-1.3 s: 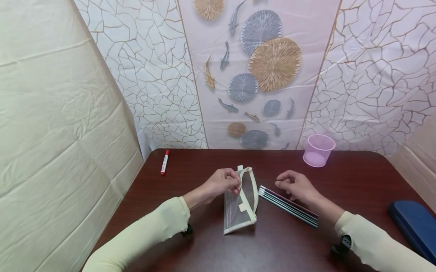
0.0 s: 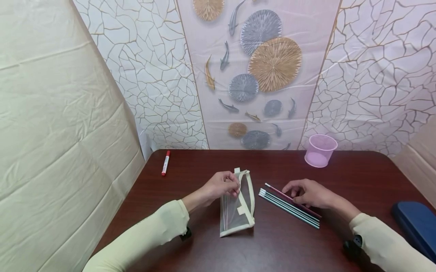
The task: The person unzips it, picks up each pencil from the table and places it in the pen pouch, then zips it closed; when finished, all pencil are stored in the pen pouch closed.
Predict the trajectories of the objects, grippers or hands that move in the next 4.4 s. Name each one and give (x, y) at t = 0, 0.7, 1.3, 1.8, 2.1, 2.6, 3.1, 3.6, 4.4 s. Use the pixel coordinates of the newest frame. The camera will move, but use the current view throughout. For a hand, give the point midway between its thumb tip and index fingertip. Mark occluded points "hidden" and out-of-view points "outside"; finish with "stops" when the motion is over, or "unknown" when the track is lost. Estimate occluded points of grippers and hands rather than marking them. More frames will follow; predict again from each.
pink striped pencil: (293, 200) (295, 200) (292, 192) (281, 177) (269, 176) (256, 186) (247, 197) hidden hidden
right hand: (291, 196) (291, 196) (288, 188) (281, 170) (272, 168) (260, 183) (249, 193) (248, 196) (265, 185)

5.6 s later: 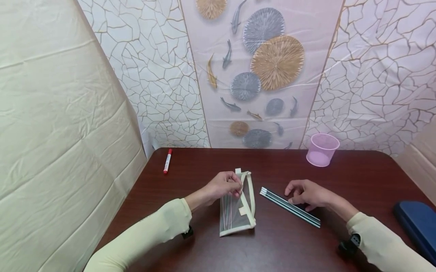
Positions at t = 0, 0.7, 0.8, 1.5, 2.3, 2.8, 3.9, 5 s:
dark teal striped pencil: (291, 204) (296, 202) (296, 202) (278, 179) (252, 186) (249, 193) hidden hidden
right hand: (290, 197) (293, 197) (293, 196) (277, 170) (256, 182) (253, 189) (256, 185) (285, 197)

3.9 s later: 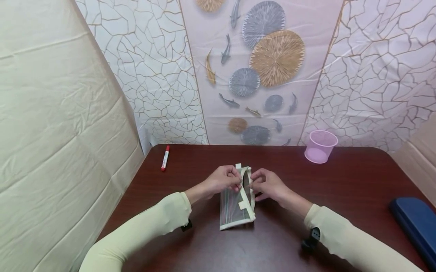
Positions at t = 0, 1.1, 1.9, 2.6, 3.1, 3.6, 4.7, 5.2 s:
dark teal striped pencil: (289, 203) (289, 203) (292, 199) (296, 196) (283, 184) (256, 177) hidden hidden
right hand: (254, 181) (283, 193) (283, 193) (285, 191) (277, 174) (261, 164) (251, 179) (251, 179)

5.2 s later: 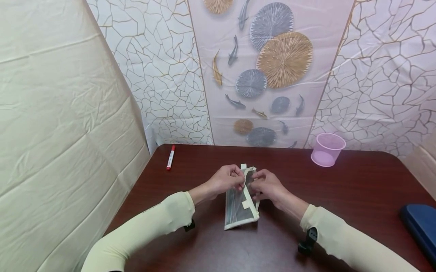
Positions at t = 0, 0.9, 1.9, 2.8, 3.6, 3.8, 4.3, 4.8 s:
dark teal striped pencil: (293, 208) (293, 208) (297, 206) (298, 199) (265, 181) (258, 181) (251, 191) (249, 193)
right hand: (256, 181) (287, 190) (291, 199) (292, 193) (268, 169) (262, 171) (254, 183) (252, 186)

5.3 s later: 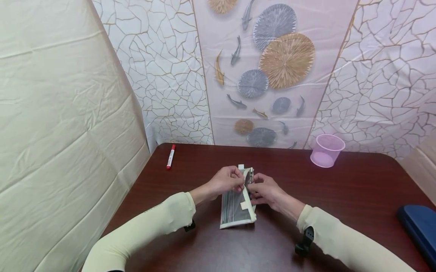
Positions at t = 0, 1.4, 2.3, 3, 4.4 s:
teal striped pencil: (292, 210) (292, 210) (293, 209) (268, 188) hidden
right hand: (252, 184) (276, 186) (283, 200) (268, 173) (249, 183)

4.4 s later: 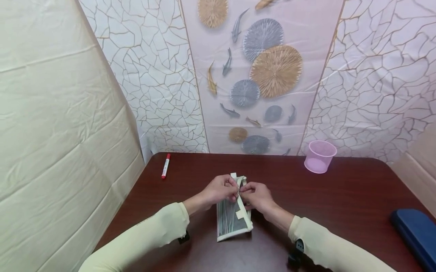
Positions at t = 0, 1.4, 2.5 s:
clear mesh pen pouch with cream zipper: (234, 211) (233, 205) (236, 199)
left hand: (242, 189) (244, 187) (250, 220)
right hand: (244, 192) (254, 223) (258, 214)

